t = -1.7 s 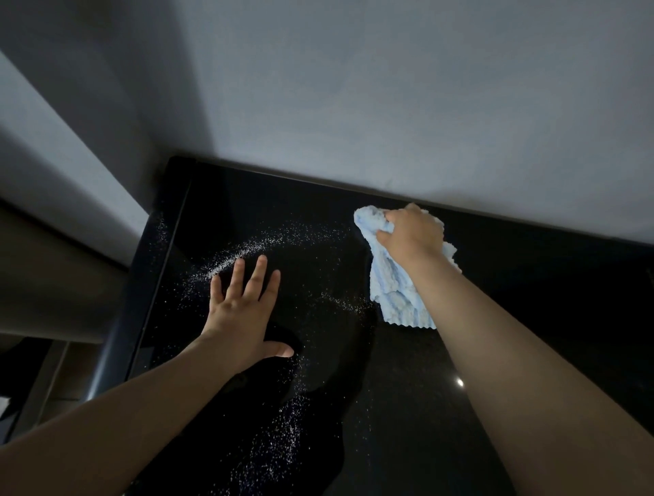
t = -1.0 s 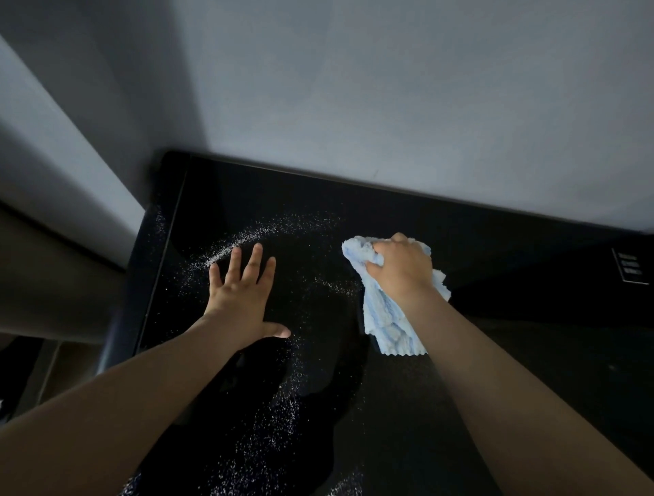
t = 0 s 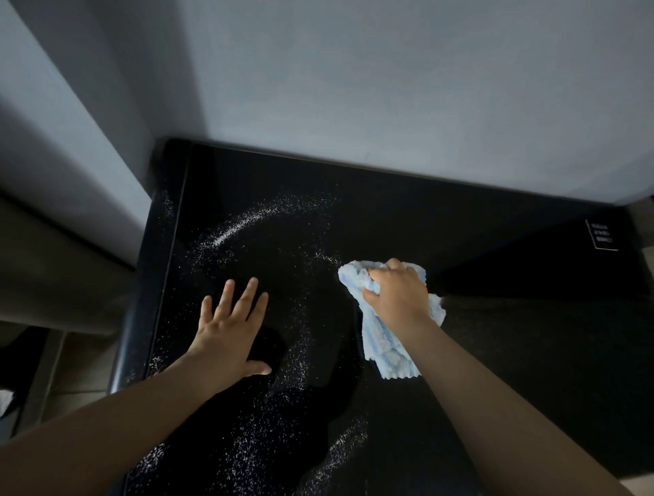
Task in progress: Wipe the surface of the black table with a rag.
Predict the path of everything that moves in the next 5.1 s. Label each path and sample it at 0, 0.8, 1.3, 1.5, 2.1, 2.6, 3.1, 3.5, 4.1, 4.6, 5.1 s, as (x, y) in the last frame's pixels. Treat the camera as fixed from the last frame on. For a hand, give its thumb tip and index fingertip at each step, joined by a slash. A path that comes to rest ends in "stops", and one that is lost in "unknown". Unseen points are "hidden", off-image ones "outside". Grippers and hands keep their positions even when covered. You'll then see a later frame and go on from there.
light blue rag: (388, 317) (388, 366) (388, 404) (386, 422) (383, 486) outside outside outside (410, 395) (384, 234) (357, 200)
left hand: (276, 365)/(264, 288) (273, 369)/(265, 288) (270, 388)/(263, 307) (248, 440)/(246, 345) (235, 454)/(244, 350) (235, 454)/(247, 349) (236, 454)/(246, 348) (236, 455)/(248, 347) (242, 410)/(240, 336) (253, 310)/(242, 254) (254, 298)/(239, 217)
right hand: (367, 284)/(372, 276) (365, 331)/(371, 319) (364, 368)/(370, 351) (364, 385)/(370, 372) (362, 448)/(366, 421) outside/(366, 488) outside outside (413, 364)/(422, 352) (372, 201)/(378, 191) (341, 159)/(348, 153)

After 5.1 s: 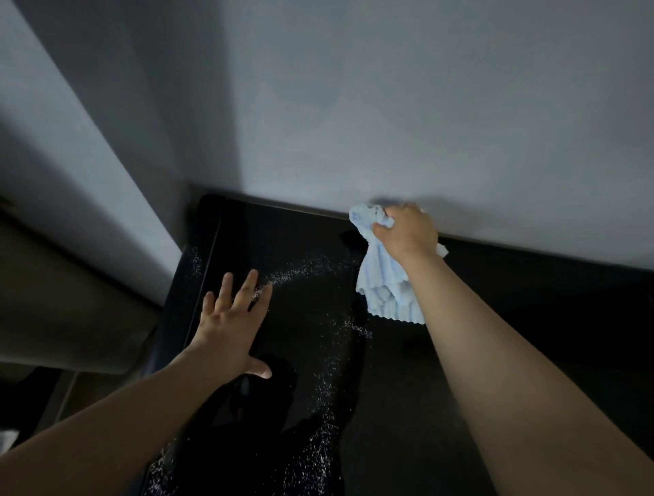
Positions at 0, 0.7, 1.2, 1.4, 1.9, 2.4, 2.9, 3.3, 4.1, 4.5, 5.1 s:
light blue rag: (391, 265) (384, 270) (387, 293) (388, 303) (389, 337) (389, 365) (389, 411) (388, 455) outside outside outside
left hand: (274, 373)/(267, 280) (271, 373)/(264, 281) (270, 374)/(264, 281) (269, 374)/(264, 281) (269, 374)/(265, 282) (268, 448)/(270, 343) (255, 474)/(261, 361) (255, 477)/(261, 362) (254, 472)/(265, 359) (255, 473)/(264, 360) outside/(244, 476)
right hand: (376, 223)/(383, 215) (366, 233)/(373, 219) (364, 258)/(370, 247) (364, 267)/(371, 256) (366, 300)/(371, 287) (365, 327)/(371, 310) (364, 372)/(371, 349) (362, 411)/(369, 385) (355, 494)/(365, 454) outside/(361, 486) outside

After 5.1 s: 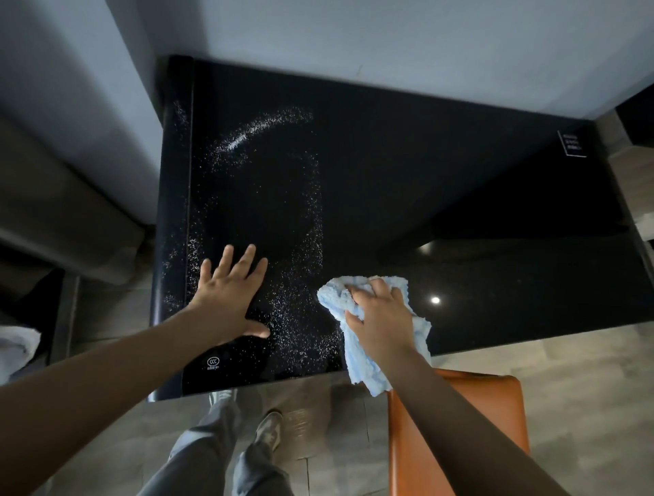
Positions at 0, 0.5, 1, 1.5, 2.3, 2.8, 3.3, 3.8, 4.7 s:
light blue rag: (373, 331) (374, 352) (370, 381) (381, 436) (360, 272) (342, 128) (331, 101) (324, 116) (329, 142)
left hand: (272, 332)/(264, 253) (263, 364)/(260, 273) (263, 365)/(262, 272) (263, 365)/(262, 273) (207, 281)/(187, 205) (219, 198)/(208, 136) (233, 172)/(212, 98) (238, 177)/(210, 108) (238, 177)/(210, 108)
right hand: (348, 309)/(352, 283) (350, 340)/(353, 312) (352, 372)/(356, 343) (364, 417)/(365, 396) (344, 238)/(348, 211) (334, 84)/(342, 68) (319, 60)/(327, 66) (304, 77)/(315, 68) (307, 111)/(316, 100)

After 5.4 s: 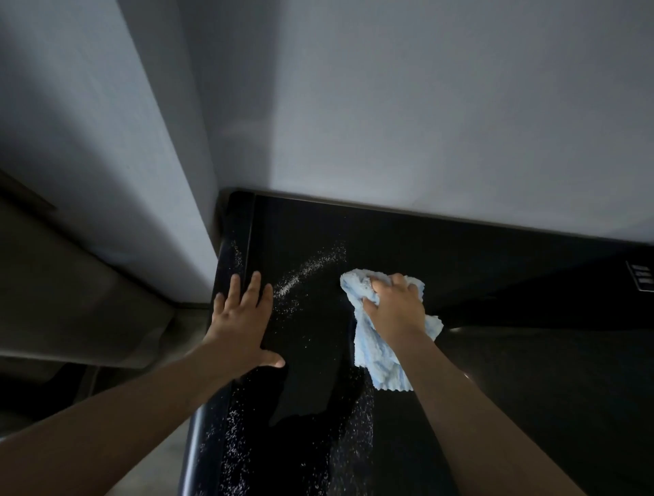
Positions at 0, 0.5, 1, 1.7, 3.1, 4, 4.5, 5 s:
light blue rag: (387, 328) (386, 360) (385, 380) (380, 432) outside outside outside outside
left hand: (286, 361)/(269, 279) (263, 433)/(248, 331) (262, 432)/(248, 329) (257, 431)/(249, 328) outside/(257, 439) outside/(258, 441) outside/(258, 443) outside/(234, 407)
right hand: (364, 294)/(373, 273) (364, 325)/(373, 304) (363, 343)/(373, 320) (362, 392)/(375, 365) outside/(369, 459) outside outside outside

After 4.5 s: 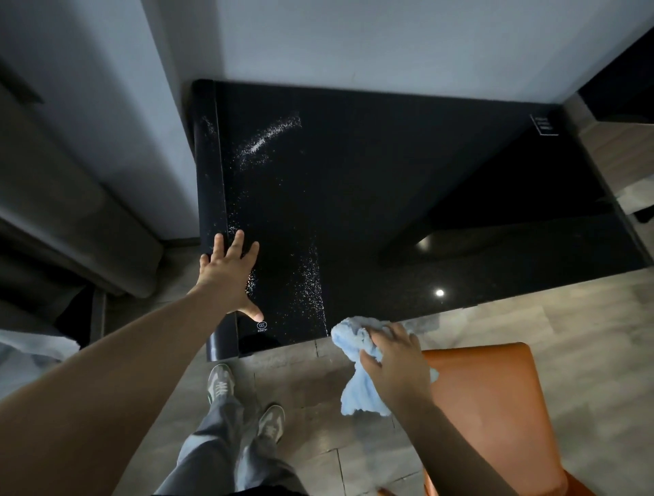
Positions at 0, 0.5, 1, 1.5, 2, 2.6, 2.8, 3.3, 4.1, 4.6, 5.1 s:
light blue rag: (370, 366) (364, 240) (328, 130) (315, 111) (307, 117) (309, 124) (310, 129) (313, 145) (319, 174) (322, 194) (323, 216)
left hand: (264, 322)/(255, 239) (246, 264)/(231, 213) (243, 203)/(225, 164) (251, 176)/(219, 128) (249, 177)/(222, 134) (249, 176)/(222, 134) (249, 178)/(223, 135) (249, 180)/(221, 137) (253, 209)/(232, 160) (248, 241)/(228, 180) (236, 251)/(226, 182)
right hand: (364, 351)/(365, 336) (367, 212)/(370, 207) (324, 96)/(329, 94) (299, 72)/(305, 71) (288, 81)/(294, 79) (288, 93)/(294, 85) (290, 100)/(295, 90) (292, 118)/(297, 109) (298, 151)/(302, 141) (301, 172)/(306, 159) (303, 193)/(308, 179)

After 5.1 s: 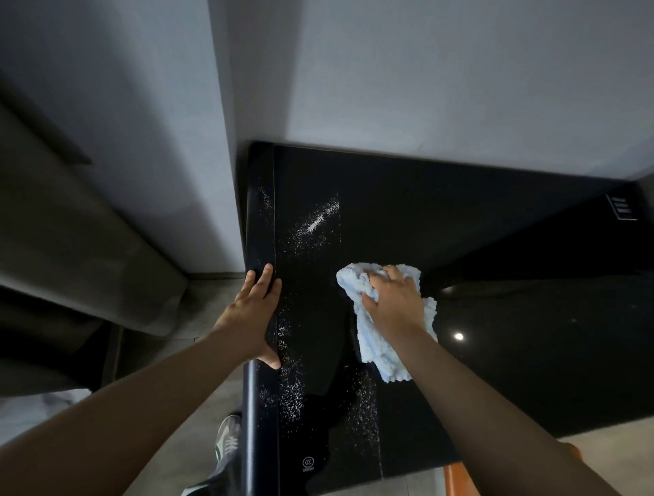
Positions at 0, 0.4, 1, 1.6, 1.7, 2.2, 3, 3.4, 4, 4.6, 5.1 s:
light blue rag: (384, 320) (385, 347) (389, 386) (395, 428) (396, 435) (399, 468) outside outside (398, 326) (366, 216) (350, 196)
left hand: (285, 365)/(280, 273) (282, 365)/(279, 273) (279, 365)/(278, 273) (296, 455)/(281, 353) (296, 468)/(277, 362) (290, 478)/(275, 366) (287, 479)/(272, 366) (290, 479)/(273, 367) (281, 381)/(268, 326) (283, 288)/(265, 238) (289, 282)/(270, 229)
right hand: (364, 291)/(369, 271) (365, 316)/(371, 294) (367, 355)/(373, 328) (370, 397)/(375, 365) (371, 405)/(376, 372) (374, 451)/(379, 412) outside/(380, 478) (402, 495)/(402, 462) (403, 298)/(411, 281) (366, 181)/(370, 177) (337, 152)/(345, 150)

